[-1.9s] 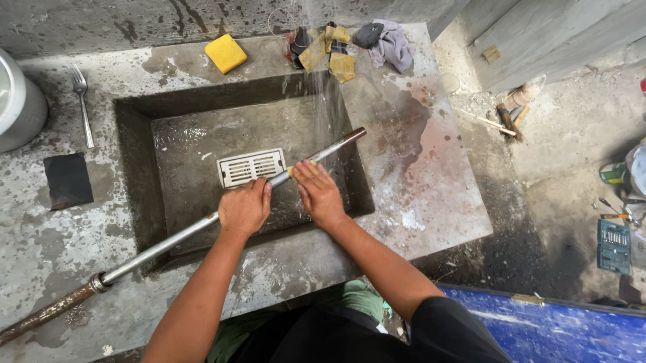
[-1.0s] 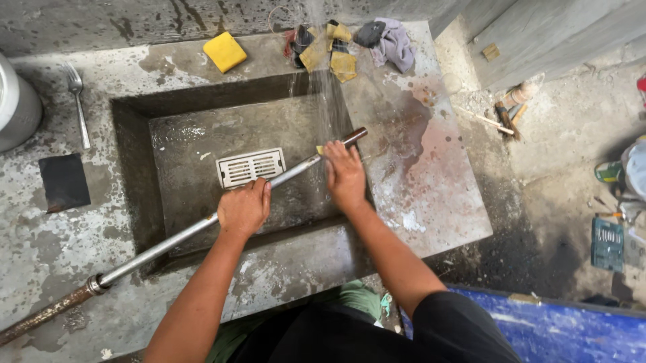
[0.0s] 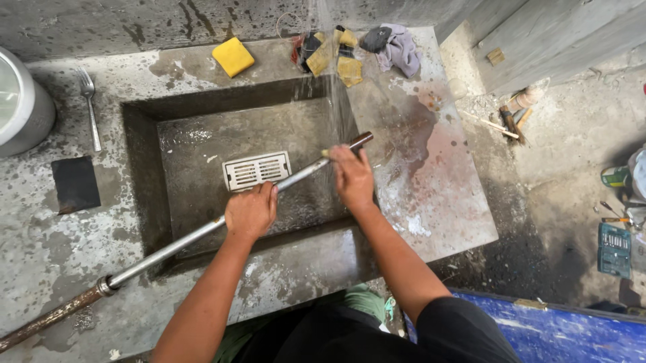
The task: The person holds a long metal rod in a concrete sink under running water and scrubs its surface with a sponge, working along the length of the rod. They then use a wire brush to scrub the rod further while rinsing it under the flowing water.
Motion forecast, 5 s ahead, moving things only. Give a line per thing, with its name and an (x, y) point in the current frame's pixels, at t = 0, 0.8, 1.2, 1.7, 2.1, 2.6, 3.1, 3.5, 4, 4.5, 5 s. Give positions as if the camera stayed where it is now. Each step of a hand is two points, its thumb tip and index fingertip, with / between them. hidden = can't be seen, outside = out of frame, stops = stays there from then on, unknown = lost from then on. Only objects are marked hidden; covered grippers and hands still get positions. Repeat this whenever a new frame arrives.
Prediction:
small yellow and black sandpaper piece: (328, 153) (320, 157) (310, 162) (293, 177) (293, 177) (323, 155) (314, 159) (332, 150) (293, 169) (324, 152) (326, 150)
right hand: (326, 167)/(316, 158) (327, 168)/(320, 159) (325, 168)/(318, 161) (314, 179)/(306, 168) (314, 182)/(306, 171) (323, 167)/(314, 159) (318, 170)/(313, 170) (339, 160)/(331, 149) (318, 172)/(311, 160) (324, 170)/(319, 156) (329, 165)/(326, 154)

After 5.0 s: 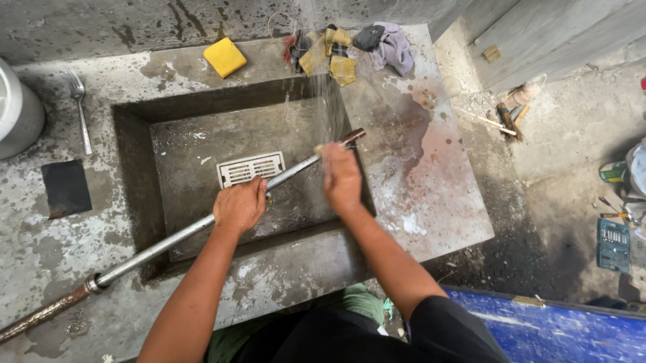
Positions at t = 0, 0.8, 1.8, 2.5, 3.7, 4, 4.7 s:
long metal rod with rusty ends: (183, 235) (183, 234) (184, 236) (183, 240) (178, 242) (187, 236) (199, 244)
small yellow and black sandpaper piece: (321, 149) (305, 157) (322, 151) (286, 180) (316, 152) (334, 144) (290, 184)
right hand: (324, 165)/(320, 154) (319, 168)/(312, 156) (330, 162)/(324, 153) (303, 187)/(295, 172) (323, 163)/(317, 152) (334, 157)/(329, 146) (305, 194)/(299, 181)

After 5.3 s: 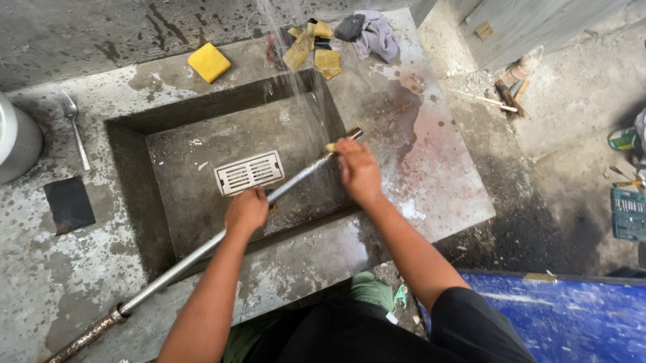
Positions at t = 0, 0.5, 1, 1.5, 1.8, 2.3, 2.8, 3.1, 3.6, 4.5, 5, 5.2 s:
long metal rod with rusty ends: (205, 248) (209, 242) (195, 235) (195, 240) (198, 237) (194, 240) (191, 238) (190, 235) (188, 234) (184, 239) (185, 234) (184, 233)
small yellow and black sandpaper piece: (333, 147) (362, 145) (376, 133) (327, 157) (328, 151) (307, 160) (320, 149) (304, 159) (312, 153) (335, 138) (313, 149) (317, 145)
left hand: (260, 185)/(258, 195) (255, 181)/(253, 192) (268, 181)/(260, 188) (255, 179)/(251, 188) (257, 176)/(254, 186) (256, 173)/(254, 184) (255, 171)/(252, 182) (254, 168)/(252, 180) (252, 166)/(250, 176) stops
right hand: (342, 159)/(337, 149) (379, 141)/(371, 138) (382, 132)/(379, 124) (331, 167)/(326, 155) (326, 170)/(318, 156) (314, 171)/(309, 161) (325, 158)/(320, 152) (315, 165)/(311, 155) (317, 165)/(310, 156) (331, 155)/(328, 142) (324, 156)/(321, 144) (317, 159)/(311, 150)

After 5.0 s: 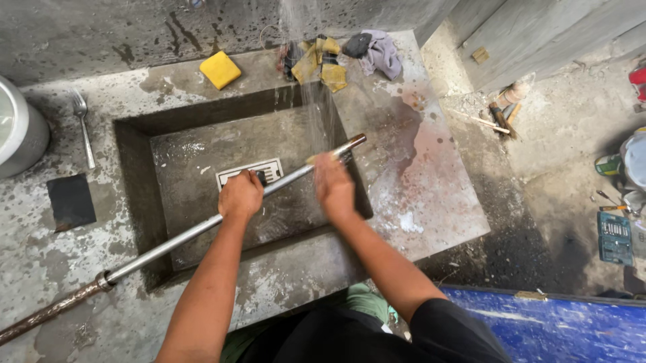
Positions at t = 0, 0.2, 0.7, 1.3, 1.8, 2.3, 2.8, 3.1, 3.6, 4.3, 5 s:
small yellow and black sandpaper piece: (316, 158) (320, 155) (341, 144) (320, 154) (328, 148) (315, 158) (338, 144) (332, 150) (336, 148) (332, 157) (307, 172)
right hand: (326, 166)/(324, 154) (319, 168)/(313, 159) (335, 161)/(334, 148) (318, 169)/(315, 157) (330, 163)/(329, 149) (317, 166)/(313, 156) (333, 159)/(331, 149) (333, 164)/(327, 153) (334, 160)/(332, 150) (332, 169)/(329, 162) (324, 174)/(319, 167)

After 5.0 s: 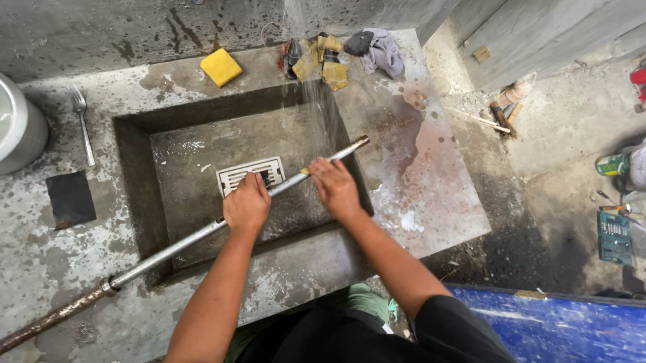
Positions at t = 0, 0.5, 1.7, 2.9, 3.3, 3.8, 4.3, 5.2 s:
long metal rod with rusty ends: (186, 242) (185, 240) (183, 238) (186, 257) (187, 254) (188, 255) (197, 246) (195, 247)
small yellow and black sandpaper piece: (308, 170) (330, 155) (342, 144) (334, 158) (338, 153) (320, 166) (303, 180) (338, 154)
left hand: (259, 176)/(254, 184) (257, 173)/(253, 184) (254, 170)/(250, 180) (251, 189)/(248, 198) (251, 185)/(248, 195) stops
right hand: (324, 173)/(320, 165) (328, 166)/(324, 160) (336, 159)/(333, 147) (330, 175)/(326, 165) (334, 170)/(333, 158) (326, 175)/(323, 163) (319, 181)/(314, 171) (334, 167)/(331, 159)

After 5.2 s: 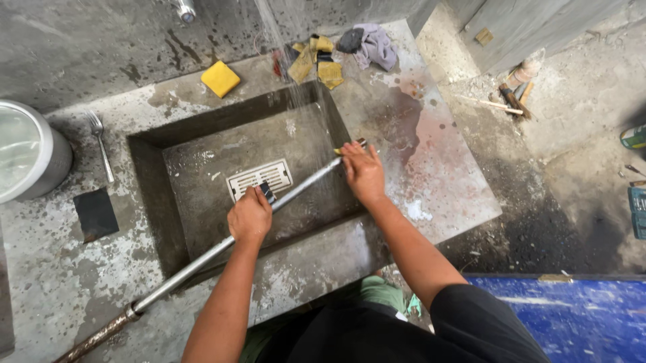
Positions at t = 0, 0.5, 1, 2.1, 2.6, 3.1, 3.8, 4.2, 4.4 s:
small yellow and black sandpaper piece: (340, 151) (338, 154) (325, 164) (332, 160) (334, 152) (323, 162) (325, 160) (337, 151) (321, 167)

